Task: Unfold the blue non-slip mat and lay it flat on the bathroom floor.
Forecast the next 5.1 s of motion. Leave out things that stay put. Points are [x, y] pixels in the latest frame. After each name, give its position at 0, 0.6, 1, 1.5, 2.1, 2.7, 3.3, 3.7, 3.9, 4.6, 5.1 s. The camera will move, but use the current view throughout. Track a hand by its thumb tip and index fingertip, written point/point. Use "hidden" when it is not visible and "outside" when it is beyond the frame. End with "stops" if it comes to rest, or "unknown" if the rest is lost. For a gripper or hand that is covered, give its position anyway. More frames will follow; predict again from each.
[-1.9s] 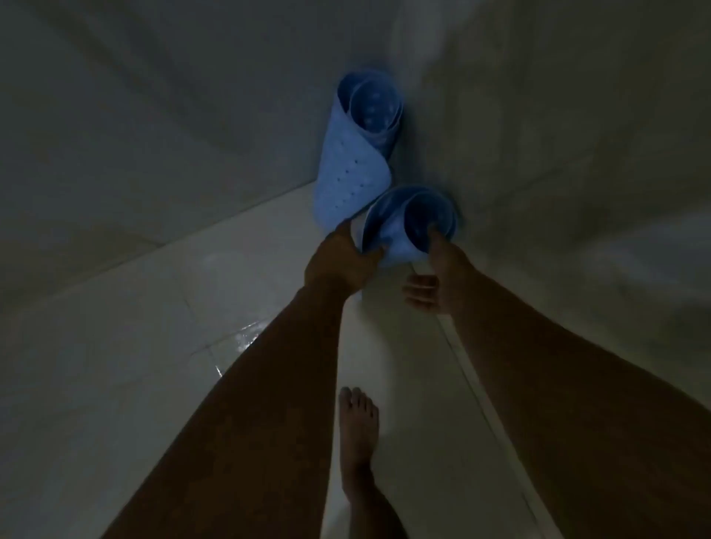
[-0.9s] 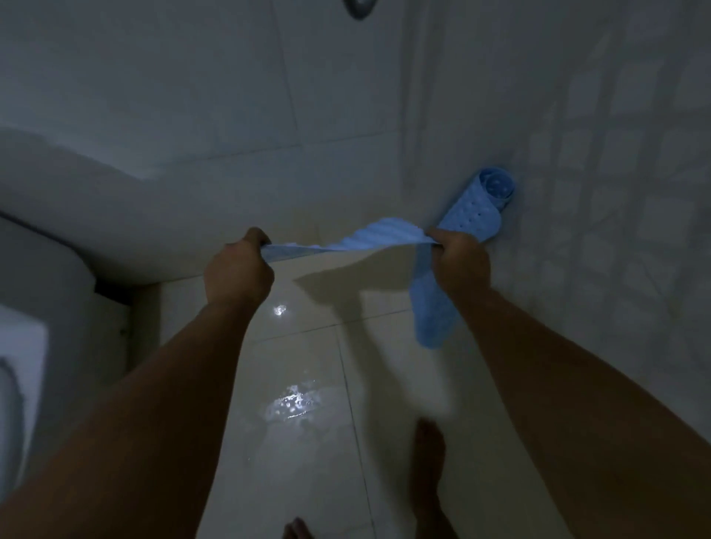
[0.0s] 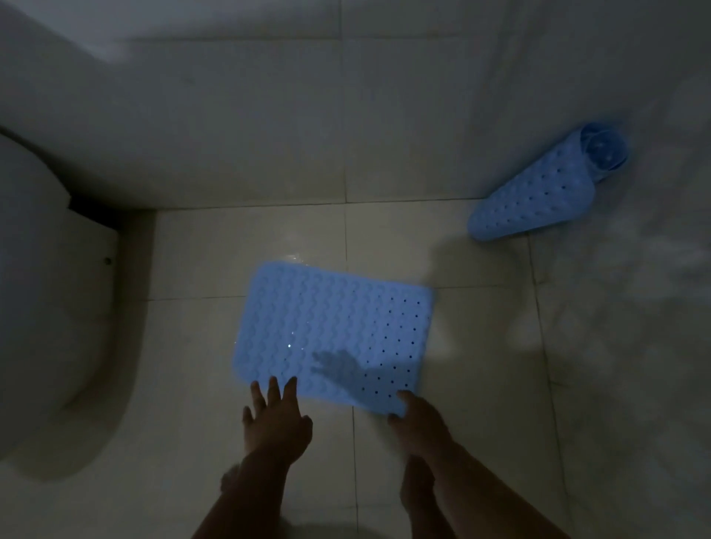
left hand: [307, 412]/[289, 370] [335, 340]/[318, 309] [343, 336]/[322, 309] [344, 332]/[318, 300] [331, 324]/[310, 297] [292, 293]/[277, 271] [286, 289]/[273, 270] [268, 290]/[262, 272] [260, 292]/[255, 275] [328, 294]/[315, 270] [322, 285]/[316, 268]
right hand: [385, 414]/[398, 393] [409, 333]/[430, 332] [397, 301]/[394, 300] [413, 275]/[391, 285] [388, 302]/[421, 290] [347, 280]/[363, 261] [307, 279]/[311, 263] [276, 294]/[286, 273] [270, 296]/[284, 273] [333, 260]/[330, 253] [351, 264]/[350, 258]

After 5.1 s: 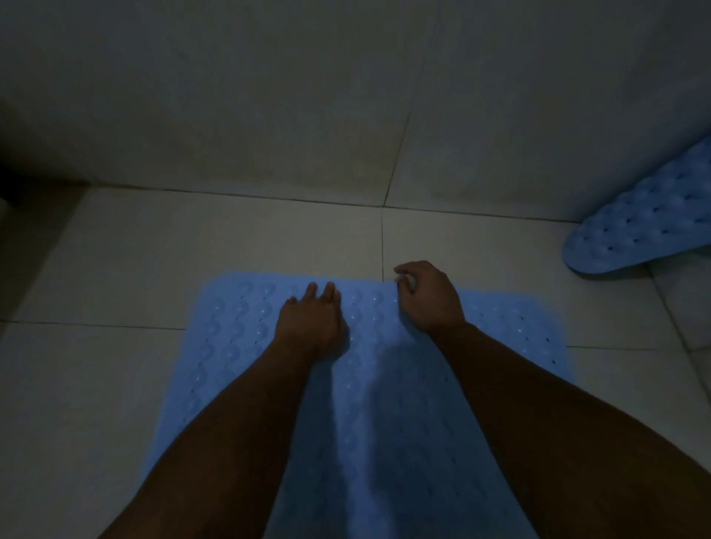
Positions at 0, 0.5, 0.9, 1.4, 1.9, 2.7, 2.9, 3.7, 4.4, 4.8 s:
left hand: [343, 316]/[334, 290] [330, 312]/[325, 280] [328, 299]/[320, 268] [438, 342]/[415, 301] [434, 315]/[422, 306] [429, 313]/[416, 291] [483, 315]/[475, 286] [528, 321]/[507, 314] [479, 325]/[470, 306] [473, 324]/[461, 303]
right hand: [402, 279]/[396, 273] [347, 332]/[375, 298] [368, 296]/[375, 296] [463, 288]/[458, 289] [475, 307]/[475, 301] [457, 310]/[461, 292] [533, 294]/[525, 281] [560, 320]/[552, 307] [504, 354]/[534, 322] [505, 353]/[517, 330]

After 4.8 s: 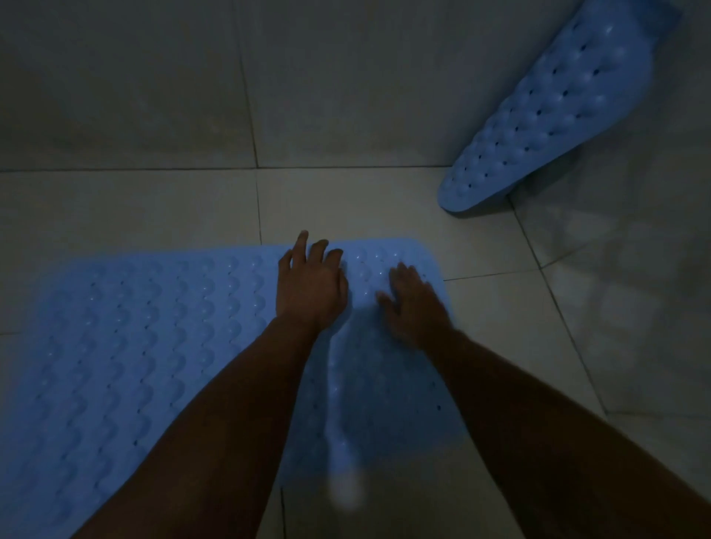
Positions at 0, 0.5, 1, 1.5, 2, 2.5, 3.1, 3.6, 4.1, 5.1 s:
left hand: [339, 272]/[333, 254] [332, 286]/[324, 265] [402, 338]/[374, 285] [341, 279]/[336, 245] [261, 318]/[259, 293] [321, 330]/[299, 287] [292, 314]/[285, 284] [166, 326]/[161, 298] [229, 330]/[216, 294] [98, 331]/[106, 308]
right hand: [379, 295]/[394, 273] [368, 303]/[383, 280] [389, 249]/[386, 252] [363, 241]/[367, 255] [294, 322]/[326, 284] [322, 241]/[322, 248] [294, 246]/[296, 256] [206, 345]/[243, 294] [235, 263]/[243, 249] [138, 352]/[174, 307]

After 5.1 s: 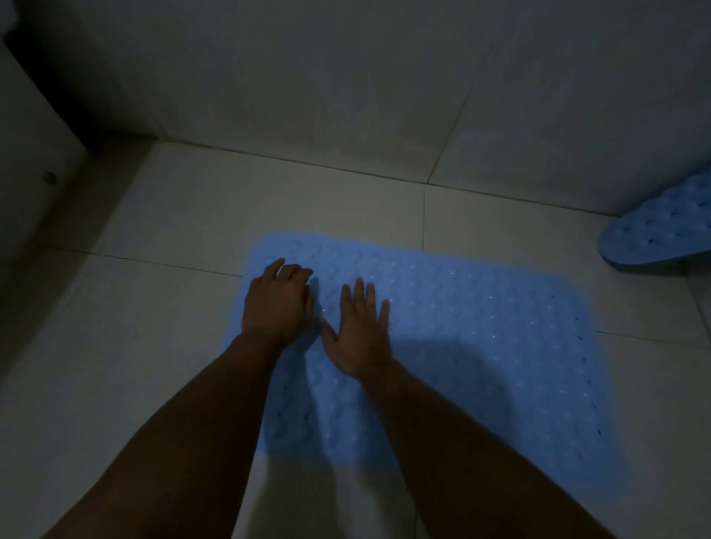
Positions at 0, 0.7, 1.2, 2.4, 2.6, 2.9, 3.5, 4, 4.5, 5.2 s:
left hand: [305, 294]/[305, 276] [345, 312]/[331, 278] [354, 323]/[336, 277] [285, 305]/[275, 274] [300, 320]/[278, 277] [302, 323]/[278, 280] [308, 359]/[287, 312] [272, 328]/[274, 306] [262, 315]/[262, 295] [396, 378]/[380, 330]
right hand: [323, 319]/[348, 289] [345, 256]/[346, 258] [370, 254]/[363, 254] [303, 252]/[301, 250] [307, 248]/[302, 243] [311, 261]/[310, 264] [316, 283]/[318, 288] [311, 313]/[312, 308] [271, 364]/[310, 316] [392, 297]/[387, 300]

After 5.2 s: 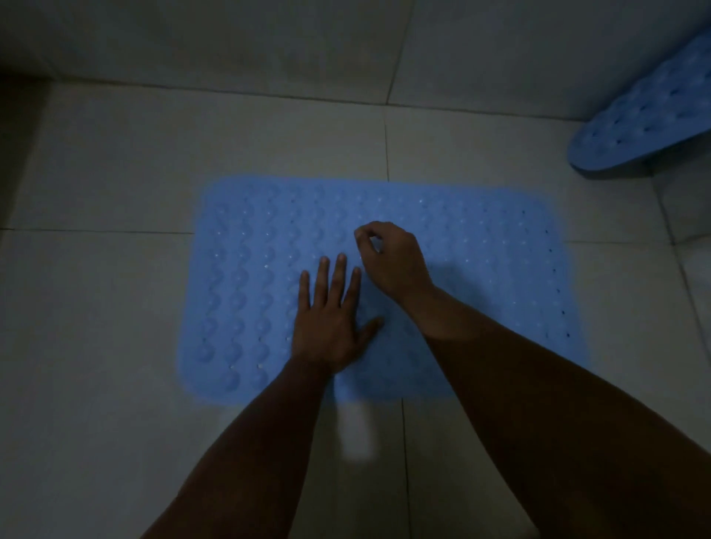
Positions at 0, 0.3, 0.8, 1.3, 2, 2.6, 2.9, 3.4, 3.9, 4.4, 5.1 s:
left hand: [375, 315]/[353, 270] [379, 318]/[353, 268] [347, 278]/[341, 276] [326, 274]/[318, 258] [467, 321]/[441, 270] [465, 266]/[450, 240] [441, 272]/[430, 247] [453, 258]/[435, 234] [529, 330]/[514, 279] [527, 280]/[512, 261] [502, 281]/[496, 262]
right hand: [360, 233]/[356, 238] [394, 253]/[395, 262] [366, 288]/[373, 260] [349, 310]/[372, 265] [471, 257]/[462, 243] [477, 265]/[470, 252] [448, 305]/[465, 270] [465, 263]/[462, 257] [552, 249]/[535, 244] [552, 272]/[538, 262] [523, 278]/[530, 260]

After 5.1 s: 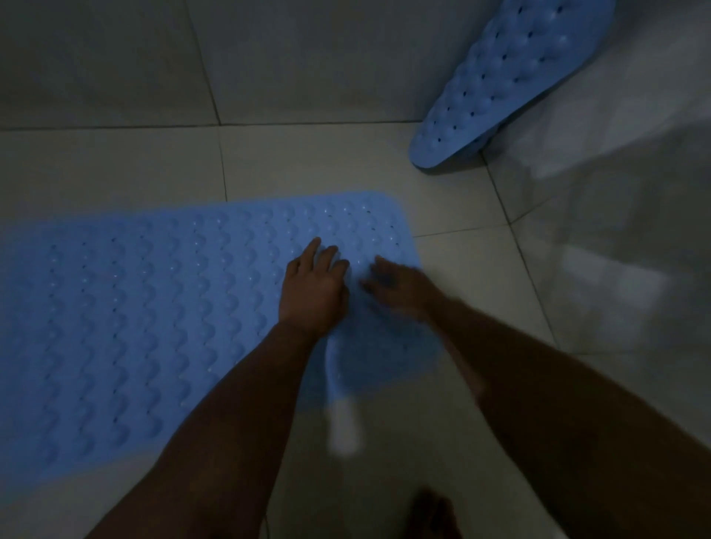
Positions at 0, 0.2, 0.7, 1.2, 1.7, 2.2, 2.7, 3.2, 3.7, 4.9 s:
left hand: [338, 290]/[338, 271] [343, 295]/[344, 269] [339, 303]/[341, 281] [399, 344]/[383, 303] [394, 332]/[382, 303] [255, 329]/[257, 307] [278, 337]/[274, 309] [305, 360]/[285, 314] [198, 345]/[205, 326] [204, 385]/[180, 334]
right hand: [360, 283]/[377, 262] [386, 290]/[404, 268] [369, 327]/[401, 287] [404, 244]/[417, 262] [379, 246]/[396, 263] [291, 348]/[314, 304] [285, 289]/[302, 292] [308, 264]/[312, 267] [232, 337]/[244, 314] [180, 299]/[202, 299]

